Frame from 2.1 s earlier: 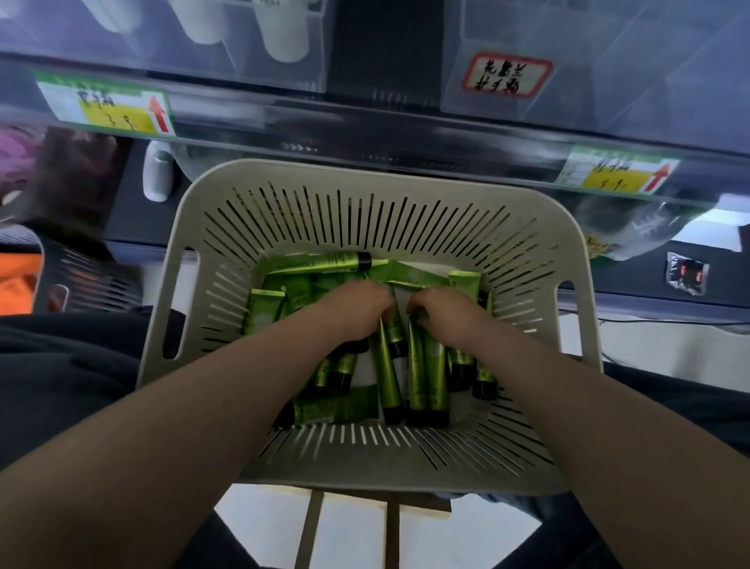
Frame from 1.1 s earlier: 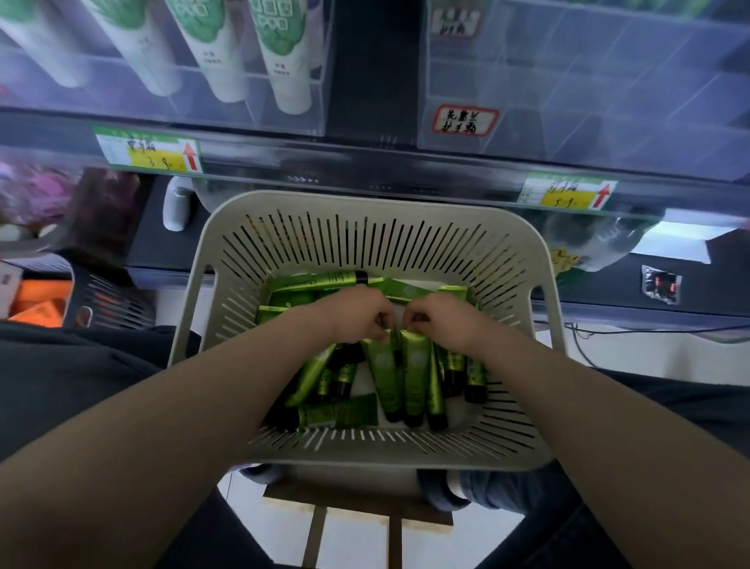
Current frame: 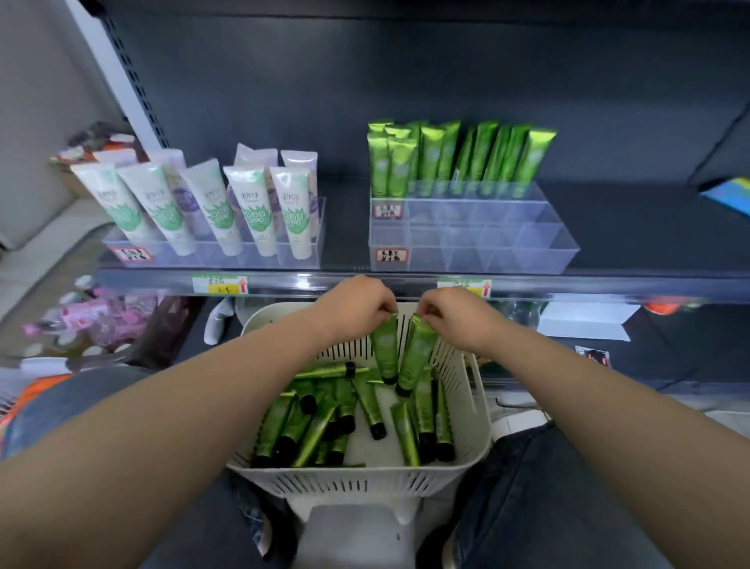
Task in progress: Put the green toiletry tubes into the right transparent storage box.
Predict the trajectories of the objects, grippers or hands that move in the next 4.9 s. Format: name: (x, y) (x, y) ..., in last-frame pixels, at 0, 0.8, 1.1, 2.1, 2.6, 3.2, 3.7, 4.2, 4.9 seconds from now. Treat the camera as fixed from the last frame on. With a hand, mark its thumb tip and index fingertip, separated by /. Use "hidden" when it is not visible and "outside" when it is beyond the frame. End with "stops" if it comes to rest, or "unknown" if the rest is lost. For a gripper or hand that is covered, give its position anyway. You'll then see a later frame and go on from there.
green tube with black cap: (386, 348) (431, 261) (438, 227) (431, 155) (427, 141) (418, 171) (416, 177) hidden hidden
green tube with black cap: (415, 354) (467, 275) (470, 245) (454, 162) (448, 144) (436, 169) (434, 173) stops
left hand: (388, 308)/(398, 306) (427, 209)/(431, 219) (437, 171)/(450, 173) (426, 113)/(433, 118) (426, 103)/(430, 110) (420, 129)/(426, 133) (412, 139)/(429, 131) (416, 143)/(436, 120) (422, 170)/(429, 108)
right hand: (424, 312)/(418, 313) (480, 218)/(467, 222) (480, 187)/(469, 194) (480, 114)/(470, 116) (473, 100)/(464, 102) (450, 141)/(442, 138) (450, 150)/(435, 135) (448, 156)/(451, 125) (423, 173)/(443, 121)

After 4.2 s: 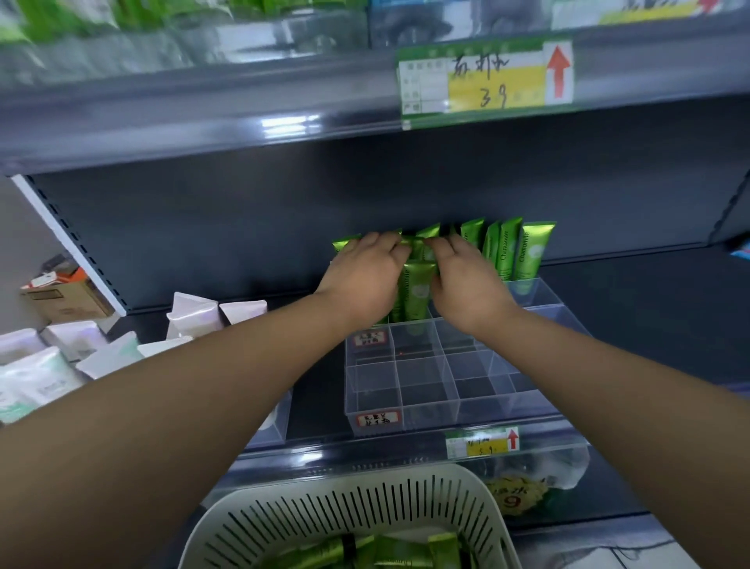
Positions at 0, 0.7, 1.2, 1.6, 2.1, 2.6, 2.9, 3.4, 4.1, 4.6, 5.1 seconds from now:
green tube with black cap: (401, 548) (401, 548) (401, 548) (401, 548) (401, 548) (401, 548) (401, 548) (401, 548) (397, 552) (394, 554) (393, 566)
left hand: (389, 270)/(409, 239) (398, 324)/(396, 245) (379, 417)/(365, 312) (359, 513)/(340, 405) outside/(332, 489) outside/(348, 542) outside/(362, 564) outside outside/(376, 541) outside/(370, 553) (360, 564)/(368, 561)
right hand: (431, 280)/(429, 240) (401, 326)/(417, 254) (378, 416)/(400, 320) (357, 525)/(378, 415) outside/(372, 509) outside/(395, 560) outside/(402, 561) (404, 566)/(398, 549) (402, 563)/(394, 542) (410, 561)/(397, 547) outside/(394, 550)

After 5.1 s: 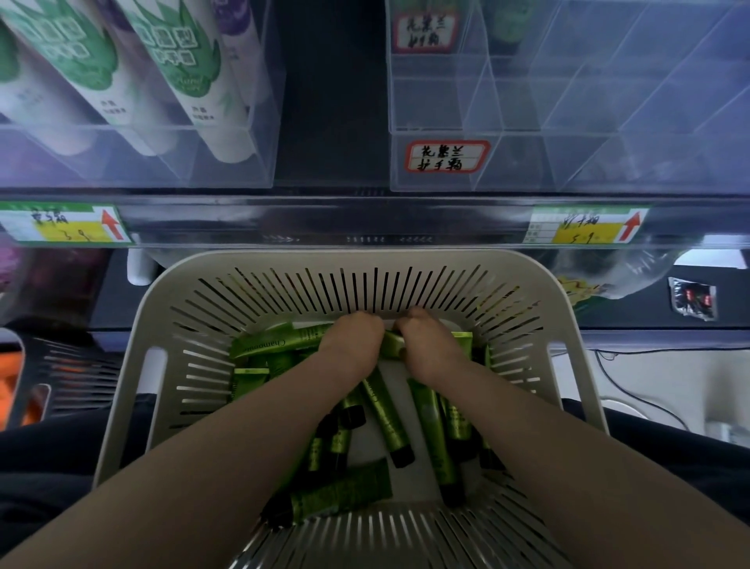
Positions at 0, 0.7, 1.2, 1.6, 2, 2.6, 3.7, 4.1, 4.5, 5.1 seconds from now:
green tube with black cap: (387, 417) (395, 436) (388, 423) (387, 419) (422, 414) (637, 282) outside outside outside outside
green tube with black cap: (394, 345) (395, 342) (402, 329) (443, 338) (490, 350) (692, 234) outside outside outside outside
left hand: (363, 341)/(370, 340) (370, 358)/(372, 355) (368, 354)/(369, 365) (374, 342)/(371, 347) (411, 295)/(418, 290) (668, 25)/(638, 59) outside outside outside outside
right hand: (410, 350)/(397, 333) (416, 344)/(397, 329) (420, 337)/(404, 333) (452, 329)/(447, 329) (515, 330)/(512, 320) outside outside outside outside outside

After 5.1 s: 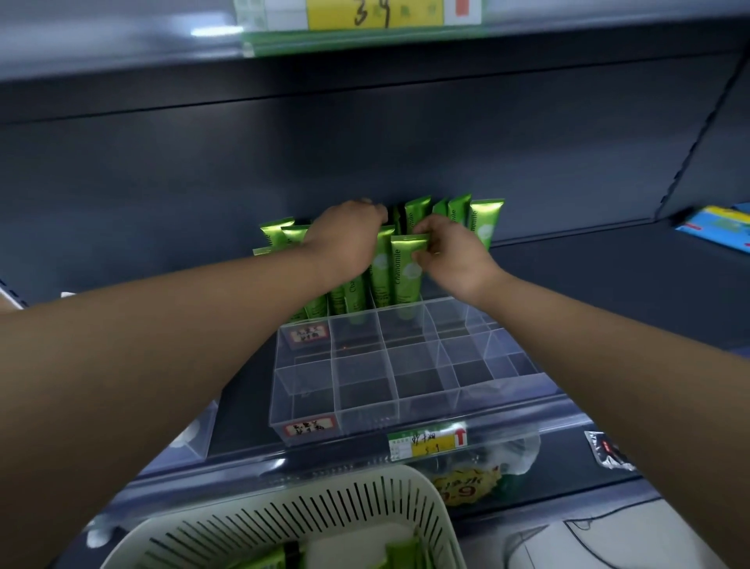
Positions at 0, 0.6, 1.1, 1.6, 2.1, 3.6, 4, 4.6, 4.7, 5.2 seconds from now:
green tube with black cap: outside outside outside outside hidden (260, 568) outside outside outside outside
left hand: (360, 231)/(380, 211) (352, 269)/(362, 207) (304, 350)/(295, 244) (248, 525)/(223, 402) outside/(235, 512) outside/(243, 568) outside outside outside (276, 563)/outside
right hand: (417, 250)/(410, 231) (378, 281)/(386, 221) (314, 347)/(338, 244) (250, 516)/(267, 380) outside/(294, 497) outside outside outside outside (375, 567)/outside

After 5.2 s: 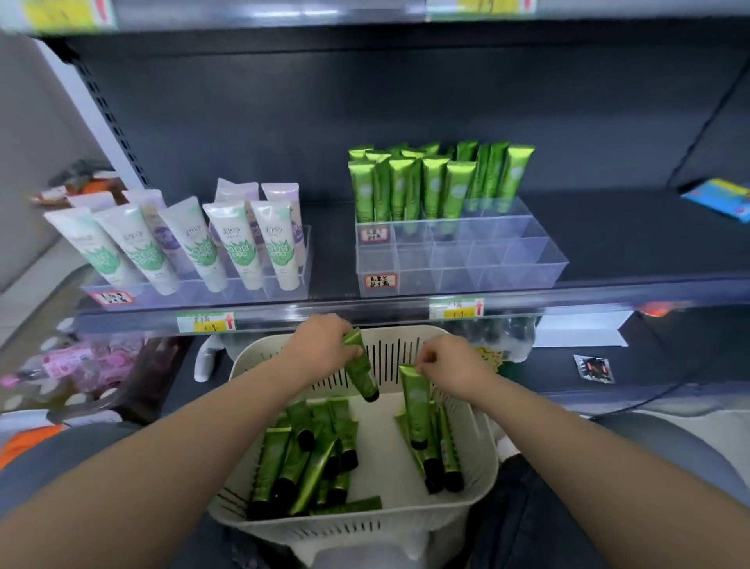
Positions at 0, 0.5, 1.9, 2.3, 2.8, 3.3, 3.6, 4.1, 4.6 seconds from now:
green tube with black cap: (359, 365) (403, 329) (496, 187) (489, 170) (478, 167) (473, 182) (470, 189) (471, 188) (462, 194)
green tube with black cap: (415, 406) (443, 362) (526, 218) (515, 190) (500, 160) (492, 182) (488, 190) (488, 192) (482, 193)
left hand: (361, 346)/(347, 353) (392, 304)/(380, 310) (481, 178)/(488, 165) (490, 146)/(487, 151) (489, 129)/(481, 141) (482, 144)/(477, 158) (479, 150)/(473, 162) (467, 153)/(473, 151) (454, 179)/(471, 140)
right hand: (419, 361)/(415, 369) (453, 311)/(444, 322) (543, 165)/(533, 173) (529, 144)/(527, 146) (525, 120)/(520, 126) (511, 148)/(505, 153) (505, 155)/(496, 161) (507, 160)/(495, 151) (474, 183)/(487, 147)

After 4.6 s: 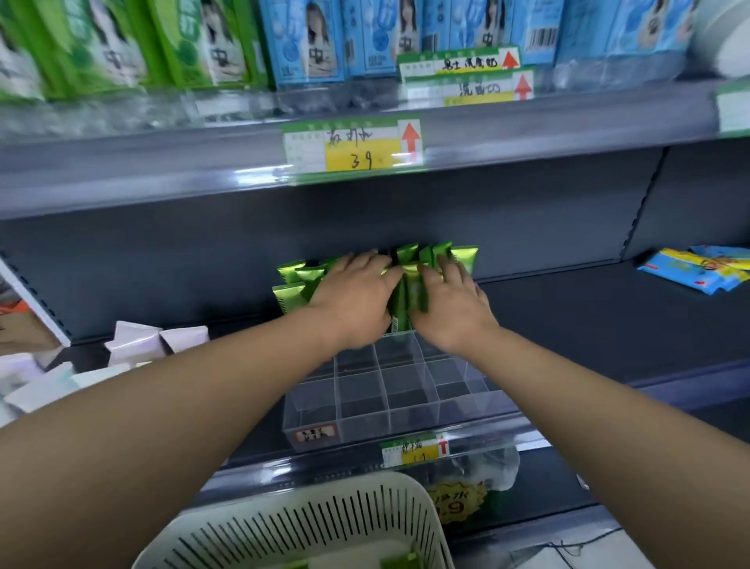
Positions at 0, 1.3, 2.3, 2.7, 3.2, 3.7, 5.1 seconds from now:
green tube with black cap: hidden hidden outside outside outside outside (327, 545)
green tube with black cap: hidden outside outside outside outside outside (397, 517)
left hand: (388, 305)/(402, 259) outside/(262, 512) outside outside outside outside (336, 464)/(328, 460)
right hand: (412, 305)/(422, 261) outside/(301, 506) outside outside outside outside (396, 476)/(409, 479)

